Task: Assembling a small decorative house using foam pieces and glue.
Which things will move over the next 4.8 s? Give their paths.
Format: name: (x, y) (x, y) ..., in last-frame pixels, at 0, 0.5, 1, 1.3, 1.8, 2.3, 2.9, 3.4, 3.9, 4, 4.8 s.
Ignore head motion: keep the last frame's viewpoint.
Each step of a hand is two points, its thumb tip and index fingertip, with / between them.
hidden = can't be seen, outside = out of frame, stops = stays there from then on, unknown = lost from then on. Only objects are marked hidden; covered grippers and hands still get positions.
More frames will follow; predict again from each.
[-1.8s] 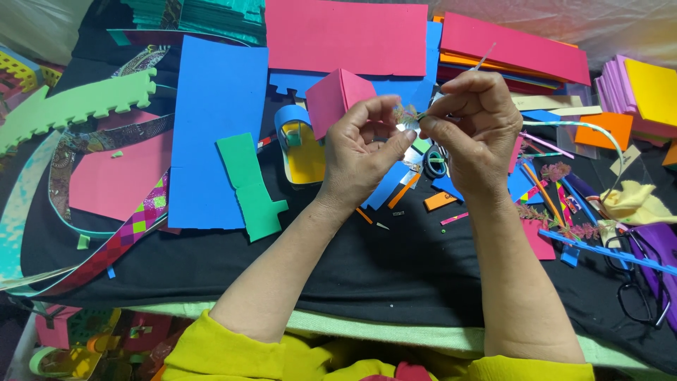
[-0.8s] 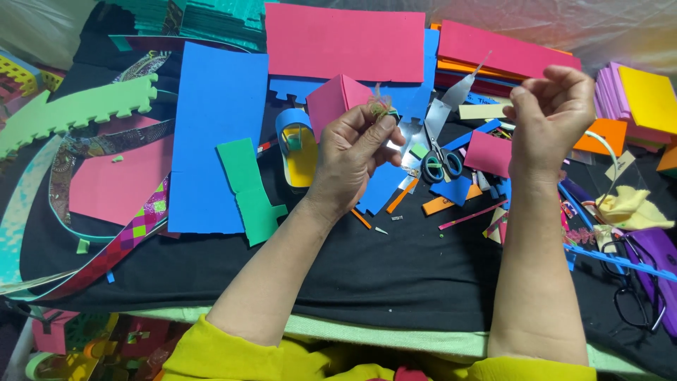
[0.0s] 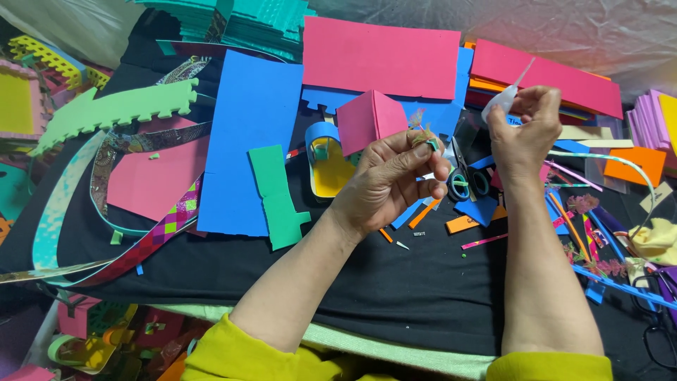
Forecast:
small pink artificial flower sprig: (421, 129) (408, 120) (415, 126) (418, 128) (418, 127) (416, 125) (417, 126) (412, 128) (406, 128) (408, 128) (415, 129)
white glue bottle with long nozzle: (500, 104) (616, 133) (568, 135) (567, 139) (549, 136) (527, 141) (529, 140) (579, 114) (631, 107) (634, 106) (521, 113)
left hand: (426, 151)/(439, 151) (415, 140)/(426, 133) (419, 143)/(429, 137) (421, 145)/(431, 140) (421, 143)/(430, 141) (421, 141)/(427, 141) (421, 141)/(426, 142) (419, 141)/(426, 138) (413, 137)/(418, 138) (415, 137)/(422, 133) (420, 143)/(425, 147)
right hand: (496, 105)/(522, 96) (569, 147)/(617, 108) (521, 143)/(550, 113) (517, 146)/(540, 118) (508, 140)/(515, 115) (492, 141)/(484, 122) (494, 142)/(488, 121) (546, 127)/(561, 91) (583, 126)/(609, 80) (588, 127)/(613, 77) (502, 123)/(506, 97)

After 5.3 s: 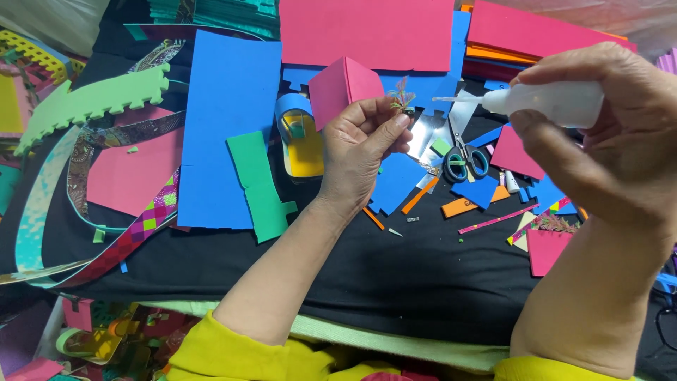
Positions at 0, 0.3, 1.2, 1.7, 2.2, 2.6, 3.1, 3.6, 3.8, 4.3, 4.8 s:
small pink artificial flower sprig: (402, 98) (404, 101) (411, 104) (411, 104) (412, 105) (412, 105) (403, 104) (410, 107) (411, 108) (427, 119) (422, 115)
white glue bottle with long nozzle: (545, 103) (496, 115) (483, 123) (485, 121) (476, 124) (486, 120) (509, 77) (478, 82) stops
left hand: (404, 118)/(399, 101) (408, 120)/(403, 101) (414, 125)/(409, 103) (413, 125)/(409, 106) (413, 126)/(409, 108) (413, 125)/(410, 109) (407, 124)/(404, 111) (412, 127)/(409, 113) (414, 130)/(412, 114) (423, 141)/(408, 118) (380, 127)/(374, 86)
right hand: (513, 112)/(527, 77) (476, 124)/(479, 95) (464, 120)/(466, 105) (455, 122)/(471, 103) (450, 124)/(461, 107) (462, 119)/(476, 100) (493, 89)/(527, 50) (477, 84)/(497, 64) (479, 84)/(507, 55) (422, 125)/(418, 106) (425, 115)/(429, 106)

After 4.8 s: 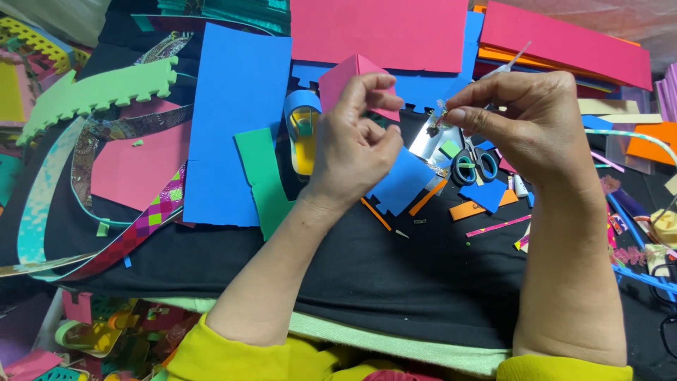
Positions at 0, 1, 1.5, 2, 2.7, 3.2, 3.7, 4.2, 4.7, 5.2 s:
small pink artificial flower sprig: (438, 115) (380, 147) (360, 158) (354, 162) (345, 164) (342, 164) (339, 165) stops
foam house with pink roof on yellow tray: (330, 104) (342, 115) (345, 114) (349, 112) (352, 115) (349, 114) (351, 113) stops
left hand: (394, 127)/(390, 84) (329, 77)/(303, 55) (336, 83)/(311, 59) (334, 83)/(312, 61) (335, 83)/(314, 61) (334, 86)/(314, 64) (335, 87)/(316, 63) (336, 90)/(322, 66) stops
right hand: (442, 115)/(446, 107) (364, 160)/(359, 162) (372, 168)/(360, 152) (368, 179)/(345, 152) (358, 178)/(341, 151) (353, 168)/(344, 160) (352, 160)/(340, 156) (351, 161)/(338, 147) (355, 167)/(339, 145) (357, 176)/(339, 143)

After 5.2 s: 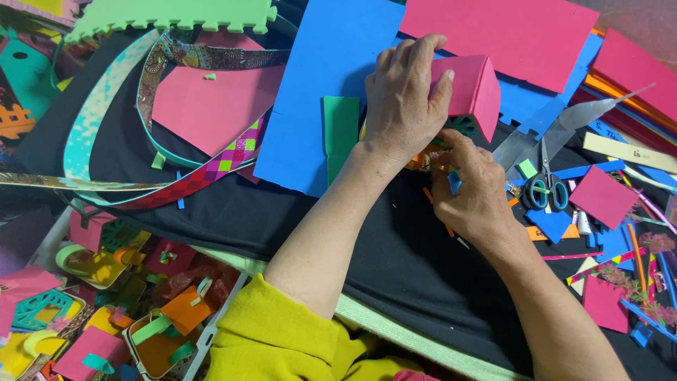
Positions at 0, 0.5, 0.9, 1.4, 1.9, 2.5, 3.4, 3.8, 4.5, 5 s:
small pink artificial flower sprig: (435, 161) (432, 162) (431, 162) (437, 164) (436, 166) (464, 167) stops
foam house with pink roof on yellow tray: (463, 105) (464, 105) (465, 105) (466, 107) (467, 105) (461, 111) (458, 117) (464, 122) (481, 121) (484, 120)
left hand: (448, 75)/(444, 44) (449, 75)/(444, 45) (449, 77)/(446, 46) (450, 76)/(445, 47) (451, 75)/(448, 45) (442, 75)/(455, 33) (448, 83)/(451, 49) (449, 50)/(439, 51) (463, 59)/(443, 51) (477, 79)/(453, 61)
right hand: (438, 171)/(435, 133) (428, 178)/(430, 133) (428, 175)/(431, 137) (429, 180)/(436, 137) (425, 191)/(428, 135) (459, 171)/(455, 151) (477, 166)/(476, 143) (486, 147)/(522, 92) (516, 159)/(527, 87) (511, 144)/(538, 84)

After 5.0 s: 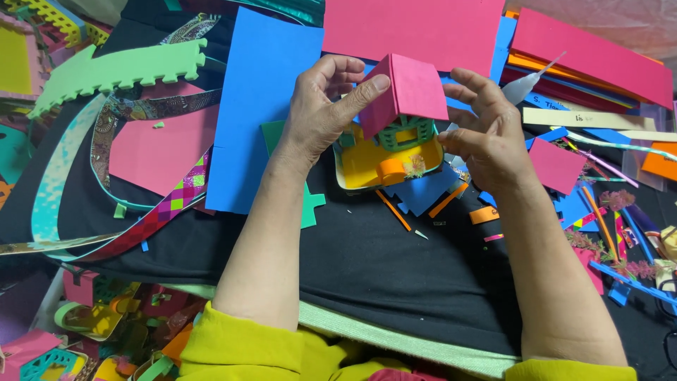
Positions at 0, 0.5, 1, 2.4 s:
foam house with pink roof on yellow tray: (396, 120) (417, 141) (416, 169) (416, 169)
left hand: (378, 85)/(366, 71) (239, 38)/(238, 29) (312, 110)/(283, 76) (339, 116)/(343, 118)
right hand: (438, 134)/(450, 75) (458, 141)/(460, 80) (512, 133)/(500, 84) (479, 143)/(469, 98)

